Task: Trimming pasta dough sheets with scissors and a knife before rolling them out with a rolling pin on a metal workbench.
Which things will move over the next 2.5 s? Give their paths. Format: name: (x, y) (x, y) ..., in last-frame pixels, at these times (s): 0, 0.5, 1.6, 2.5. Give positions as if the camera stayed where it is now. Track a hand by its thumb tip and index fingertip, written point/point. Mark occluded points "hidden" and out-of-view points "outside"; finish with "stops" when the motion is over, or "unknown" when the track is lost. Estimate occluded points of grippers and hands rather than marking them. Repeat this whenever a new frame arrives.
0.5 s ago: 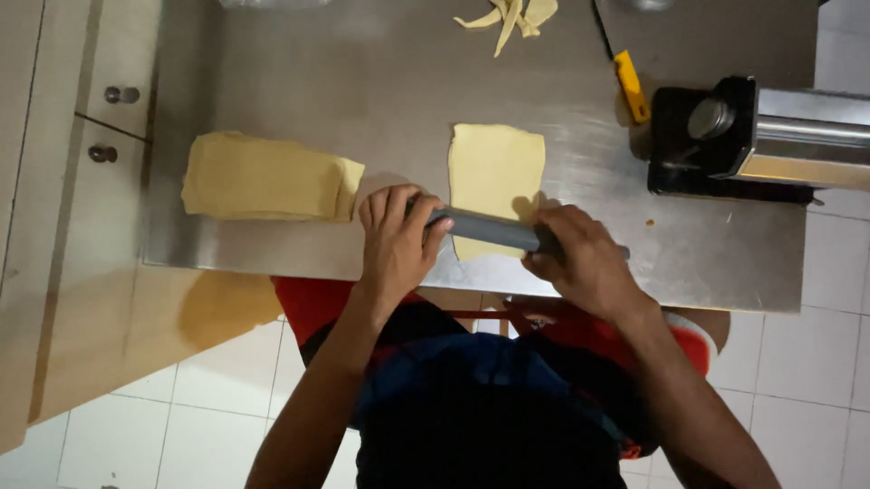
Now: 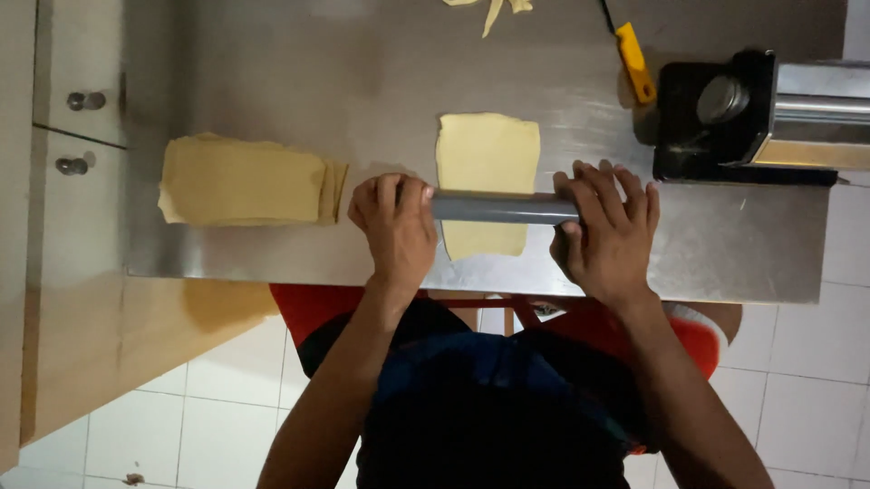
gray rolling pin: (499, 208) (501, 180) (513, 134) (518, 102)
left hand: (428, 188)/(425, 195) (422, 137)/(421, 145) (457, 104)/(445, 102) (440, 53)/(428, 70)
right hand: (559, 225)/(562, 178) (580, 167)/(568, 144) (579, 104)/(582, 107) (590, 43)/(591, 48)

